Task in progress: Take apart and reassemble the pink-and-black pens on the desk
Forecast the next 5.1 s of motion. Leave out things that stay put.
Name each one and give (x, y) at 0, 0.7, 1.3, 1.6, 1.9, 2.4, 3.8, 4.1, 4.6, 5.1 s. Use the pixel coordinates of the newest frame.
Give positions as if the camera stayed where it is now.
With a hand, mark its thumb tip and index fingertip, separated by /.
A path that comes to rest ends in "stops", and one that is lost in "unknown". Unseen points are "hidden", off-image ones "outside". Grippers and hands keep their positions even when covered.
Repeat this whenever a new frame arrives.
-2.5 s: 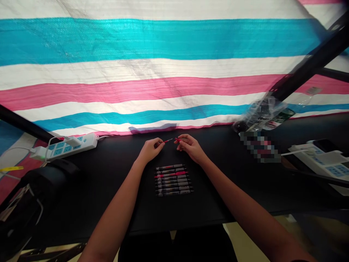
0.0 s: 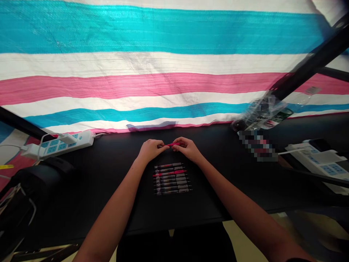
pink pen: (169, 146) (170, 142) (169, 139) (170, 138) (170, 139) (168, 140) stops
left hand: (168, 147)/(163, 149) (165, 142)/(165, 143) (157, 135)/(158, 132) (159, 136)/(157, 133) (159, 136)/(157, 132) (160, 138)/(157, 134) (155, 138)/(156, 134) (159, 142)/(159, 139) (159, 140)/(162, 137) (160, 143)/(160, 140)

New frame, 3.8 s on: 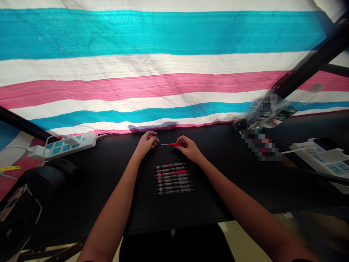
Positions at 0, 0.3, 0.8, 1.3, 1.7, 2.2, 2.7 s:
left hand: (157, 138)/(157, 134) (160, 142)/(160, 140) (161, 140)/(163, 137) (162, 143)/(162, 141) (164, 146)/(167, 144) stops

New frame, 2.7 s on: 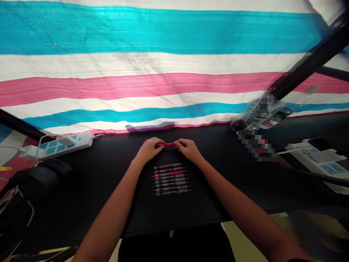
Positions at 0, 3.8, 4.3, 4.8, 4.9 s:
pink pen: (166, 144) (159, 138) stops
left hand: (163, 145)/(165, 144) (146, 134)/(148, 137) stops

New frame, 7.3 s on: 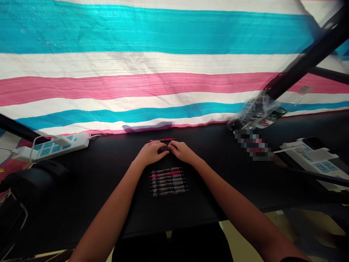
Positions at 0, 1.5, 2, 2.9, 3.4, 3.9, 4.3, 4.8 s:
left hand: (167, 152)/(168, 149) (164, 148)/(165, 147) (162, 146)/(161, 149) (160, 144)/(161, 146) stops
right hand: (169, 147)/(169, 151) (169, 145)/(170, 143) (182, 131)/(185, 135) (173, 141)/(173, 140) (172, 140)/(173, 141) (172, 140)/(174, 141) (171, 142)/(172, 140) (173, 141)/(171, 141)

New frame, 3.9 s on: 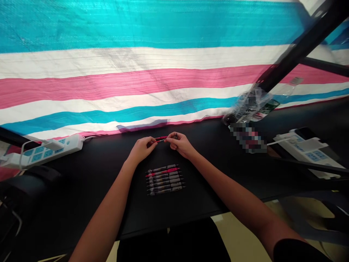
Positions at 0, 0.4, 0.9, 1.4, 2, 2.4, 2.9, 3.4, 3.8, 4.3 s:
right hand: (167, 139)/(170, 139) (166, 140)/(167, 138) (168, 139)/(167, 139) (167, 139)/(166, 136) (168, 137)/(168, 140) (166, 141)/(167, 140) (174, 130)/(169, 134) (168, 139)/(169, 136) (167, 140)/(168, 138) (165, 142)/(165, 140)

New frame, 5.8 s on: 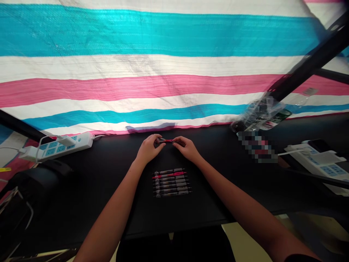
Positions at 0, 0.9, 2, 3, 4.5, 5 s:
black pen with grey grip: (166, 142) (170, 138) (167, 142) (166, 145) (161, 139) (154, 143)
left hand: (163, 143)/(162, 137) (157, 136)/(155, 132) (160, 142)/(161, 138) (164, 147)/(165, 144) (147, 129)/(158, 139) (134, 133)/(143, 145)
right hand: (173, 144)/(173, 142) (173, 143)/(174, 143) (173, 145)/(172, 145) (173, 144)/(175, 146) (171, 144)/(173, 152) (171, 146)/(172, 150)

